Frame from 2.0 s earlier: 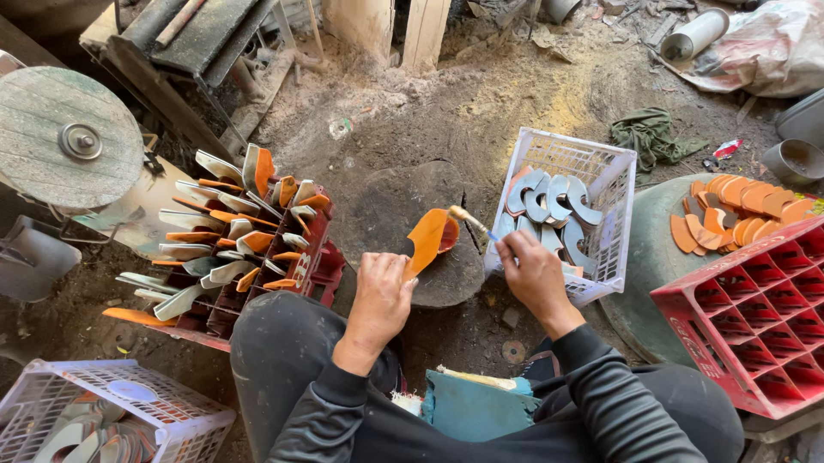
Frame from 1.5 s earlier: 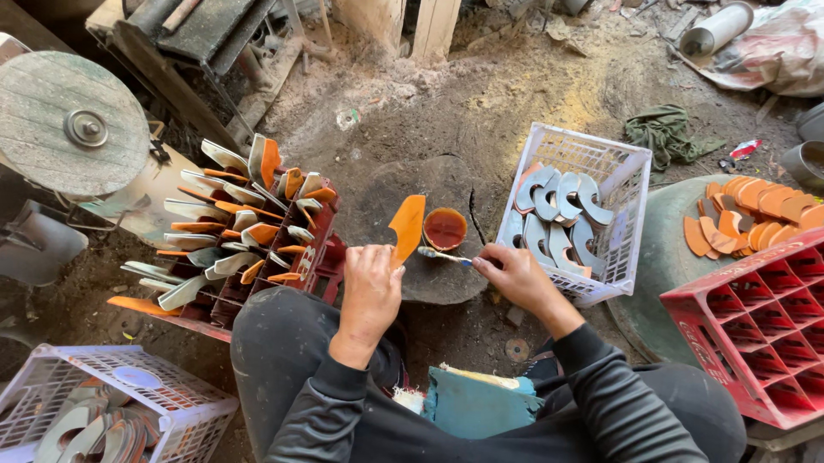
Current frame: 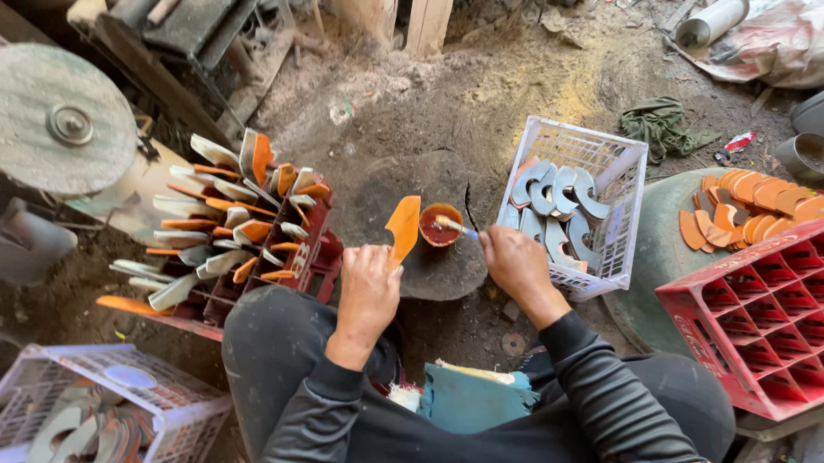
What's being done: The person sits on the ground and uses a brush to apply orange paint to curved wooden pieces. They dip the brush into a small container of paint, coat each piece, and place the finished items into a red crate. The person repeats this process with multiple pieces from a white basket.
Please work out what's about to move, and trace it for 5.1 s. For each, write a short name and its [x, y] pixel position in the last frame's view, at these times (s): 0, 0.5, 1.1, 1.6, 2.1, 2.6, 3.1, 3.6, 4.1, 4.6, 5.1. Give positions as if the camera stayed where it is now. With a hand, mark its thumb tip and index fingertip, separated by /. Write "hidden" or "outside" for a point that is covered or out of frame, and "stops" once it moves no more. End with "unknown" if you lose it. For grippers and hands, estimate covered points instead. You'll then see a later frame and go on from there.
curved orange wooden piece: [403, 237] [405, 240] [402, 243] [401, 242] [403, 241] [416, 236] [422, 240] [433, 247] stops
small blue-handled brush: [466, 231] [467, 228] [464, 230] [473, 199] [468, 229] [461, 244] [468, 233] [473, 229] [474, 231] [484, 230] [466, 241]
left hand: [398, 270]/[391, 248] [399, 272]/[392, 250] [398, 274]/[391, 253] [398, 276]/[389, 253] [400, 274]/[392, 253] [406, 271]/[399, 246] [410, 273]/[406, 248] [417, 282]/[417, 258] stops
right hand: [480, 233]/[492, 241] [490, 227]/[494, 247] [479, 232]/[486, 241] [489, 225]/[483, 232] [483, 235]/[484, 244] [478, 253]/[481, 248] [481, 246]/[486, 245] [487, 247]/[492, 246] [487, 250]/[493, 250] [495, 243]/[501, 243] [478, 255]/[483, 256]

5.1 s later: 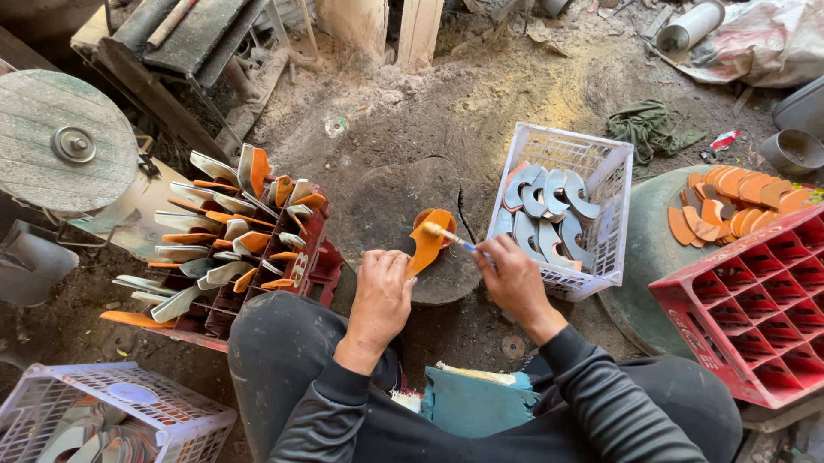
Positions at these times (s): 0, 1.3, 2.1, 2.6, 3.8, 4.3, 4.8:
curved orange wooden piece: [426, 247] [418, 226] [464, 260] [476, 313] [442, 308] [416, 268] [407, 260]
small blue-handled brush: [461, 242] [479, 241] [555, 212] [529, 267] [483, 283] [473, 231] [459, 236]
left hand: [411, 282]/[408, 258] [423, 266]/[423, 239] [432, 275]/[441, 270] [452, 302]/[464, 311] [452, 310]/[451, 305] [410, 282]/[399, 280] [402, 274]/[390, 269]
right hand: [473, 255]/[478, 256] [476, 263]/[466, 274] [532, 247]/[529, 242] [517, 283]/[510, 274] [500, 287]/[492, 277] [480, 254]/[487, 238] [472, 243]/[476, 240]

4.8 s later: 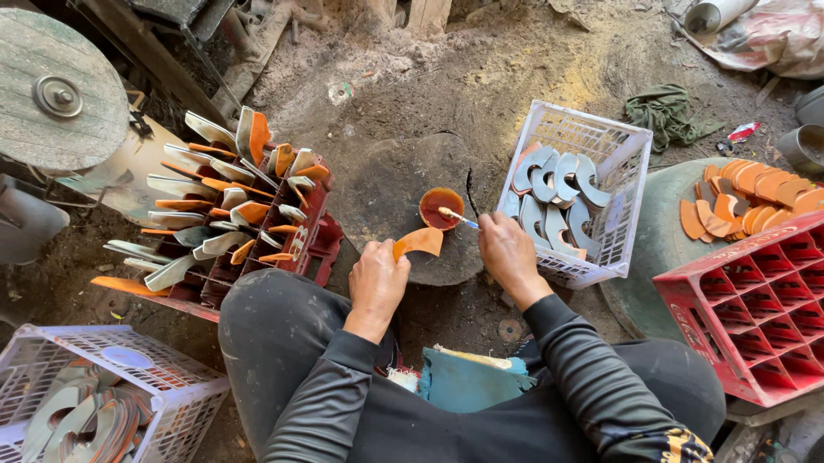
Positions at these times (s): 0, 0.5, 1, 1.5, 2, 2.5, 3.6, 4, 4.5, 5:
small blue-handled brush: [467, 221] [486, 219] [480, 208] [451, 245] [444, 250] [442, 254] [463, 232] [464, 236] [456, 246] [468, 236]
right hand: [480, 229]/[485, 227] [491, 229]/[505, 229] [499, 222]/[499, 229] [470, 258]/[476, 261] [466, 261]/[471, 263] [465, 264]/[468, 259] [480, 248]/[485, 252] stops

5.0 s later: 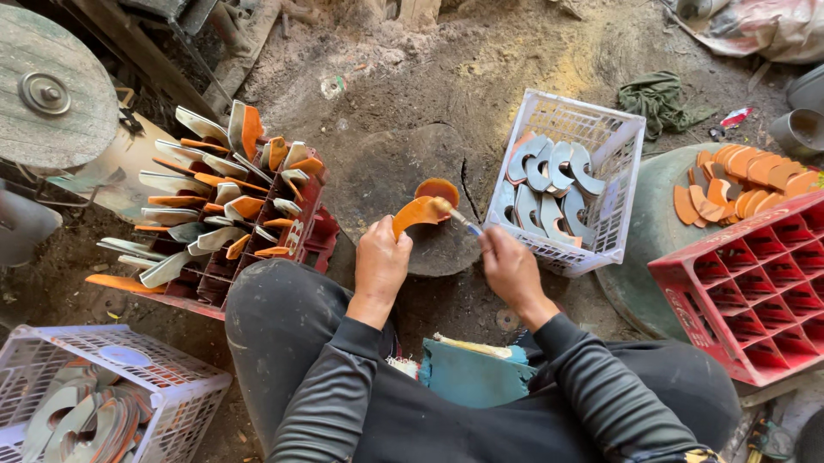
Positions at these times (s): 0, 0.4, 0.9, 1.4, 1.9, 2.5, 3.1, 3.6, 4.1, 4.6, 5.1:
curved orange wooden piece: [409, 215] [413, 217] [404, 211] [410, 214] [412, 217] [409, 243] [388, 236] [387, 243] [385, 244] [391, 247] [397, 250]
small blue-handled brush: [465, 221] [444, 233] [465, 221] [450, 230] [474, 211] [464, 215] [461, 201] [462, 202] [461, 205] [464, 211] [473, 217]
left hand: [404, 233]/[397, 225] [408, 235]/[400, 228] [400, 229]/[392, 217] [405, 231]/[398, 223] [407, 235]/[400, 222] [412, 234]/[423, 238] [386, 225]/[411, 227] [386, 232]/[411, 241] [384, 229]/[406, 239] [390, 231]/[411, 240] [395, 235]/[417, 246]
right hand: [480, 239]/[485, 241] [463, 249]/[469, 250] [481, 243]/[486, 242] [474, 242]/[478, 244] [487, 230]/[490, 237] [480, 239]/[477, 250] [473, 216]/[481, 220] [478, 205]/[489, 216] [479, 211]/[490, 222] [480, 219]/[489, 224] [489, 221]/[494, 228]

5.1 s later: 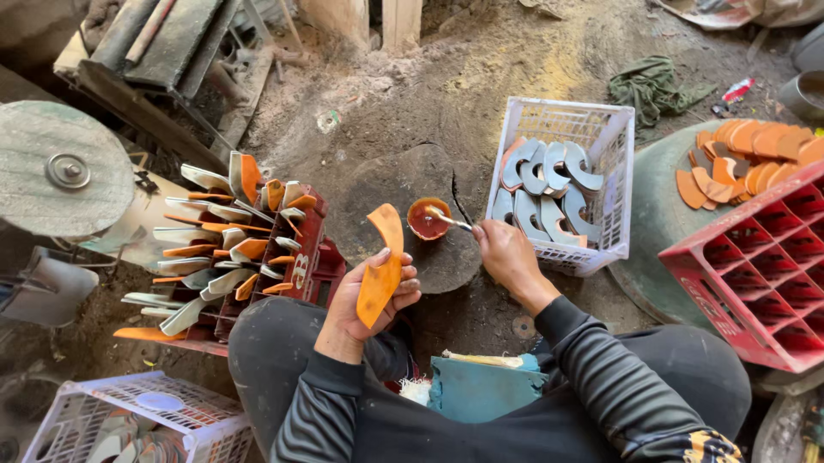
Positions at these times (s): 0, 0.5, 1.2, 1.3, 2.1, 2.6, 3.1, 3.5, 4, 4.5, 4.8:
curved orange wooden piece: [384, 265] [394, 259] [402, 268] [400, 267] [399, 269] [406, 272] [416, 281] [413, 275] [412, 276] [403, 274] [414, 276]
small blue-handled brush: [457, 224] [460, 219] [450, 220] [449, 220] [446, 255] [448, 252] [448, 239] [456, 226] [465, 222] [450, 267] [465, 229]
left hand: [380, 251]/[402, 259] [385, 248]/[411, 243] [396, 265]/[420, 256] [393, 262]/[419, 256] [391, 263]/[418, 270] [397, 266]/[427, 275] [409, 272]/[435, 286] [405, 269]/[431, 279] [403, 270]/[432, 283] [396, 264]/[426, 274] [406, 268]/[432, 283]
right hand: [473, 226]/[480, 232] [471, 231]/[476, 235] [465, 233]/[467, 231] [467, 236]/[468, 235] [465, 260]/[465, 251] [467, 256]/[470, 248] [469, 245]/[472, 240] [477, 237]/[481, 231] [483, 233]/[488, 229] [475, 269]/[477, 261] [486, 237]/[491, 233]

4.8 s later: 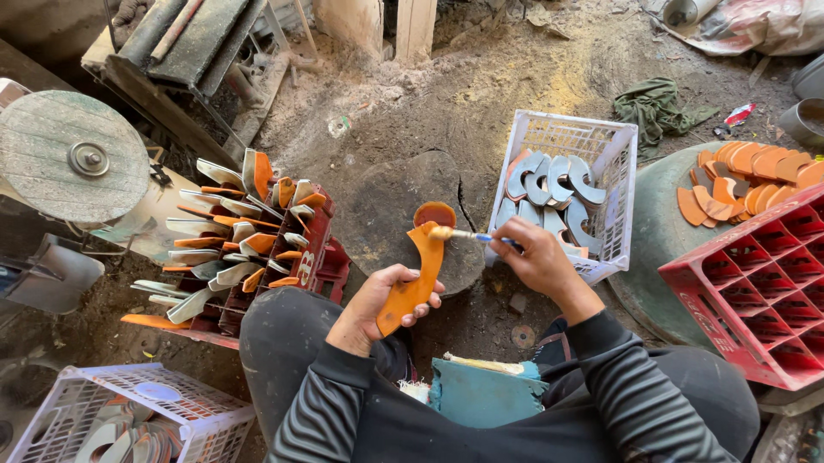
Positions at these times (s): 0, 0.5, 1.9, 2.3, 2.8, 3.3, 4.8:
curved orange wooden piece: [420, 280] [424, 279] [396, 244] [224, 291] [186, 296] [204, 280] [212, 292]
small blue-handled brush: [471, 235] [473, 217] [487, 199] [504, 203] [509, 194] [482, 200] [474, 205]
left hand: [412, 272]/[438, 288] [416, 273]/[440, 288] [389, 245]/[395, 239] [216, 308]/[211, 295] [178, 306]/[176, 298] [195, 289]/[195, 284] [209, 303]/[194, 298]
right hand: [492, 244]/[497, 240] [490, 232]/[495, 230] [507, 216]/[513, 218] [521, 220]/[528, 224] [527, 218]/[538, 221] [499, 217]/[510, 219] [488, 218]/[498, 221]

